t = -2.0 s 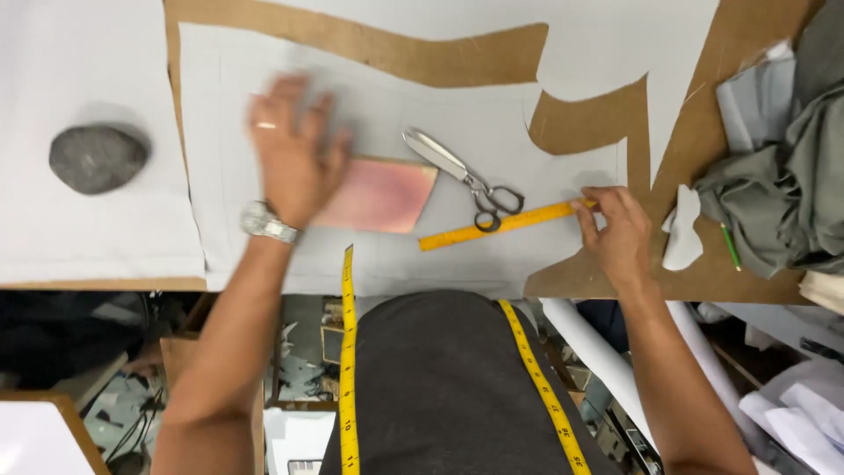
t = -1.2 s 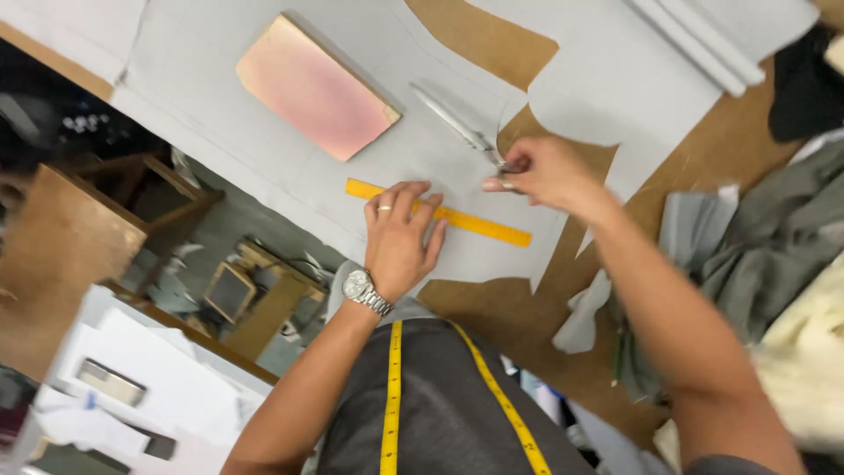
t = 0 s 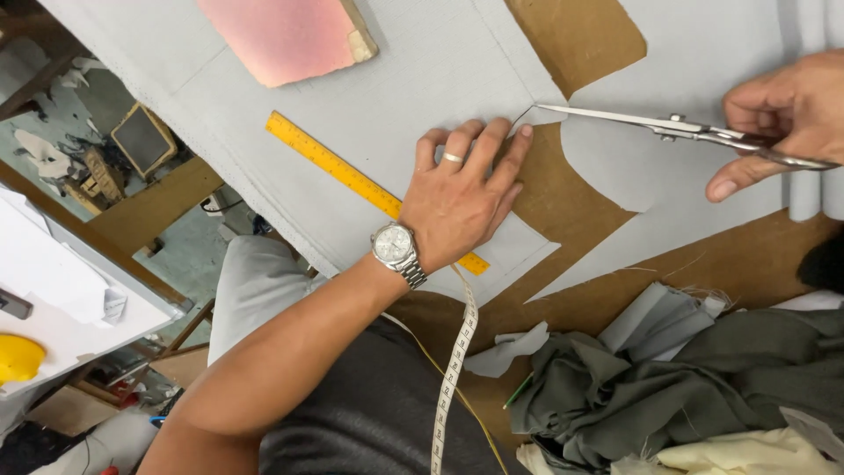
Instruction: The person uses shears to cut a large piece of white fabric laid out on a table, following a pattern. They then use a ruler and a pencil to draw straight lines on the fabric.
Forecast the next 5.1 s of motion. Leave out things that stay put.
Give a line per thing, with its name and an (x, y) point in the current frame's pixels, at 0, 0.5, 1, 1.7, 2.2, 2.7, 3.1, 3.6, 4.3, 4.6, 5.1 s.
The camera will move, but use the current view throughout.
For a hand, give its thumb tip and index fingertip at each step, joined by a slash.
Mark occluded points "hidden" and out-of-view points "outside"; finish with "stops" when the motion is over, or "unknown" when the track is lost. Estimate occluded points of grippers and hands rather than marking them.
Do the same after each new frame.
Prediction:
metal shears: (686, 129) (721, 173) (637, 242) (575, 270) stops
yellow ruler: (377, 194) (377, 194) (377, 194) (385, 201) (435, 200) (464, 206) (429, 252) (440, 252) (474, 269) stops
green pencil: (520, 391) (520, 391) (520, 391) (520, 391) (520, 391) (520, 391) (520, 391) (516, 370) (498, 362) (496, 337) (517, 303)
pink block weight: (287, 26) (287, 26) (287, 26) outside outside outside stops
cut white fabric panel: (356, 119) (369, 122) (312, 54) stops
left hand: (517, 179)/(526, 129) (522, 198)/(525, 161) (377, 279)/(384, 262) (252, 46)/outside (285, 55)/outside (367, 203)/(412, 170) (429, 241)/(448, 175) (429, 244)/(472, 216) (455, 268)/(498, 232) (456, 265)/(500, 230) (458, 261)/(503, 226)
right hand: (712, 198)/(766, 160) (731, 241)/(798, 210) (580, 240)/(617, 279) (420, 232)/(429, 209) (435, 253)/(446, 258) (432, 245)/(443, 247) (394, 269)/(408, 267) (498, 362)/(503, 362) (484, 362)/(497, 352) (488, 330)/(497, 318) (505, 304)/(517, 290)

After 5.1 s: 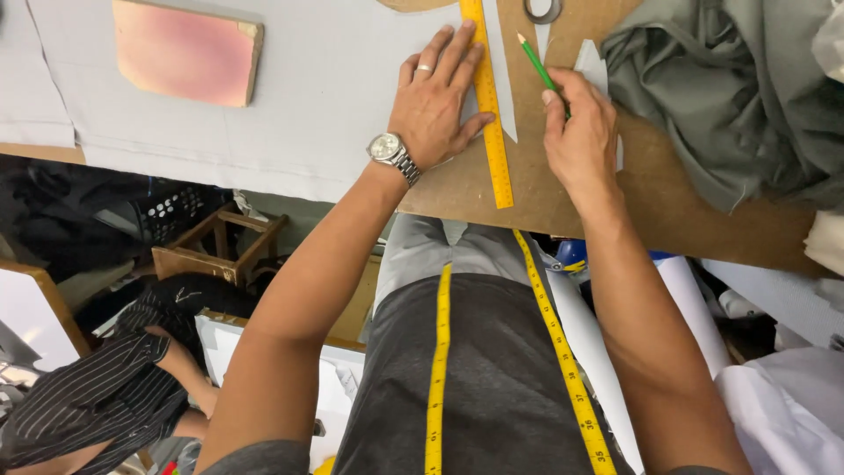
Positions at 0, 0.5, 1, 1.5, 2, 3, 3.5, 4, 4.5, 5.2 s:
yellow ruler: (488, 98) (488, 98) (492, 95) (487, 94) (487, 94) (487, 99) (511, 97) (539, 157) (521, 161) (524, 170)
green pencil: (539, 69) (501, 42) (543, 114) (539, 112) (532, 101) (537, 167) (503, 179) (525, 207) (505, 199) (454, 151)
cut white fabric panel: (270, 86) (270, 86) (270, 86) (270, 86) (277, 78) (274, 83) (293, 78) stops
left hand: (494, 117)/(479, 44) (492, 120)/(478, 45) (495, 117)/(489, 47) (489, 117)/(516, 45) (490, 118)/(483, 68) (486, 113)/(481, 61) (403, 107)/(413, 62) (473, 10)/outside outside (466, 7)/outside
right hand: (552, 93)/(550, 72) (509, 65)/(511, 55) (558, 132)/(557, 122) (548, 125)/(545, 118) (545, 121)/(542, 110) (548, 182)/(549, 167) (502, 188)/(516, 177) (516, 206)/(522, 216) (492, 194)/(496, 199) (446, 148)/(457, 166)

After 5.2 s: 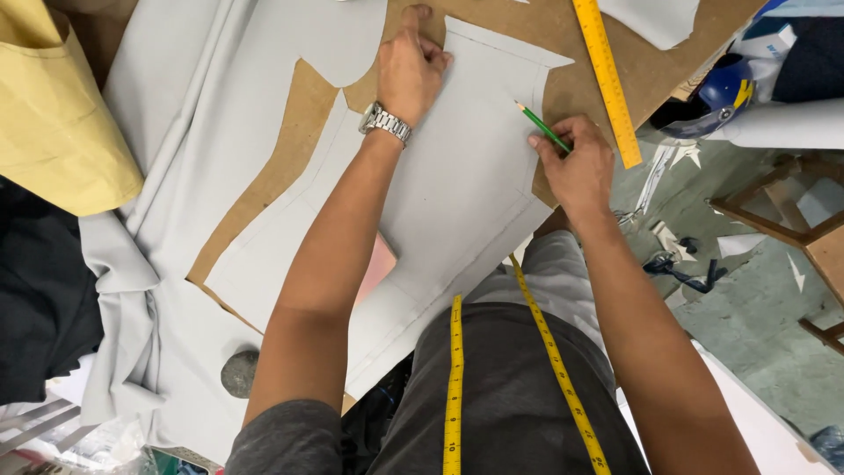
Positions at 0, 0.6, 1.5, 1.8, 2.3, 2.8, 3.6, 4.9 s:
yellow ruler: (607, 73) (600, 83) (514, 134) (513, 132) (512, 129) (512, 122) (514, 127) (521, 145)
green pencil: (543, 128) (614, 137) (591, 101) (577, 105) (578, 106) (571, 107) (567, 95) (557, 113)
left hand: (443, 58)/(430, 14) (517, 128)/(519, 74) (517, 142)/(533, 75) (523, 144)/(535, 73) (521, 143)/(536, 74) (516, 143)/(532, 73) (517, 142)/(534, 71) (532, 147)/(530, 80)
right hand: (533, 137)/(555, 137) (612, 153)/(629, 137) (607, 123)/(608, 104) (590, 124)/(591, 112) (590, 126)/(589, 115) (583, 126)/(581, 112) (578, 113)/(577, 99) (578, 135)/(572, 119)

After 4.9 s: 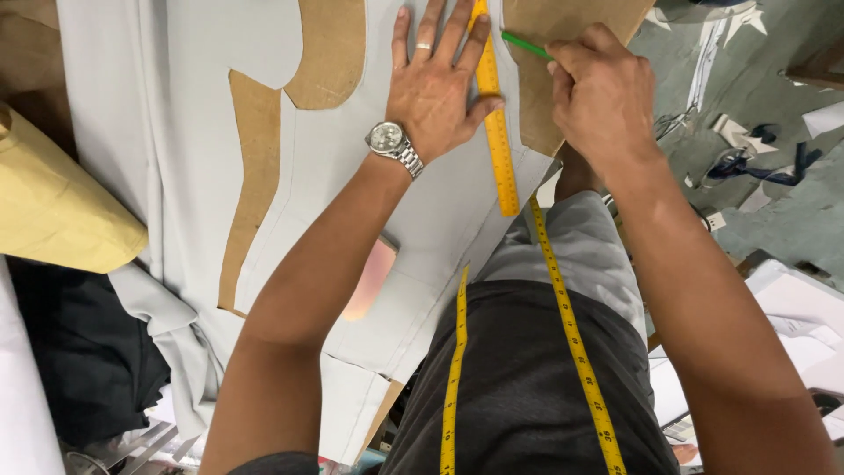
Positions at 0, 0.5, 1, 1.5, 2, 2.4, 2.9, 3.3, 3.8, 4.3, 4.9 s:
yellow ruler: (493, 99) (504, 109) (512, 114) (511, 110) (469, 87) (490, 142) (497, 144) (498, 148) stops
green pencil: (527, 46) (530, 59) (532, 67) (540, 79) (546, 79) (545, 86) (544, 92) (535, 90) (533, 98) (532, 92) (534, 151)
left hand: (508, 97)/(484, 17) (518, 104)/(484, 30) (526, 107)/(482, 39) (531, 108)/(485, 45) (473, 66)/(440, 19) (499, 153)/(495, 79) (509, 152)/(498, 78) stops
right hand: (560, 66)/(548, 49) (565, 74)/(552, 58) (571, 81)/(553, 63) (583, 91)/(560, 78) (578, 93)/(569, 74) (569, 104)/(567, 89) (560, 111)/(558, 92) (554, 112)/(550, 92) (553, 122)/(548, 103) (551, 114)/(548, 96) (563, 172)/(552, 157)

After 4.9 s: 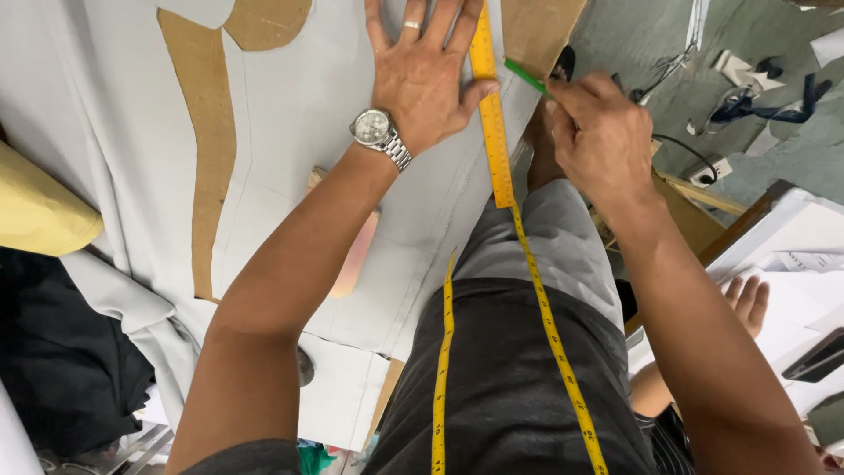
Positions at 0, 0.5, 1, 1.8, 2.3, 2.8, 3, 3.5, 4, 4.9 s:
yellow ruler: (487, 87) (486, 82) (473, 109) (454, 147) (457, 143) (457, 146) (456, 149) (437, 184) (434, 197) (427, 200)
green pencil: (529, 78) (529, 104) (548, 112) (538, 128) (531, 116) (521, 116) (512, 134) (497, 157) (494, 165) (459, 205)
right hand: (564, 100)/(550, 83) (559, 123)/(545, 106) (558, 129)/(556, 109) (546, 148)/(548, 131) (538, 143)/(540, 125) (526, 142)/(528, 124) (517, 161)/(519, 143) (518, 183)/(507, 193) (508, 190)/(506, 201) (486, 224)/(490, 214)

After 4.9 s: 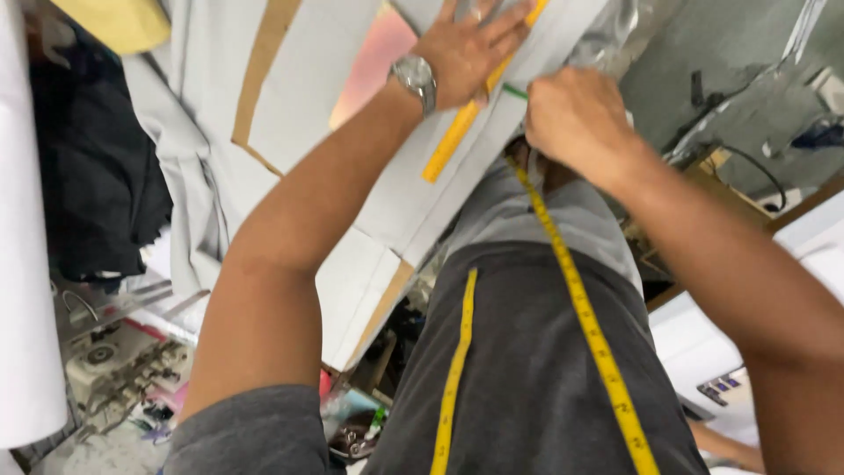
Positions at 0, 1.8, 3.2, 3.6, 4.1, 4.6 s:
yellow ruler: (483, 90) (456, 149) (432, 181) (443, 150) (516, 16) outside
green pencil: (517, 92) (474, 180) (411, 268) (490, 226) outside (618, 20)
left hand: (483, 110)/(526, 30) (464, 156)/(469, 113) (414, 217)/(445, 161) (450, 170)/(472, 104) (521, 39)/outside (529, 37)/outside
right hand: (540, 117)/(546, 112) (485, 198)/(487, 210) (418, 279)/(427, 284) (495, 246)/(495, 246) (678, 23)/(684, 11) (609, 52)/(611, 44)

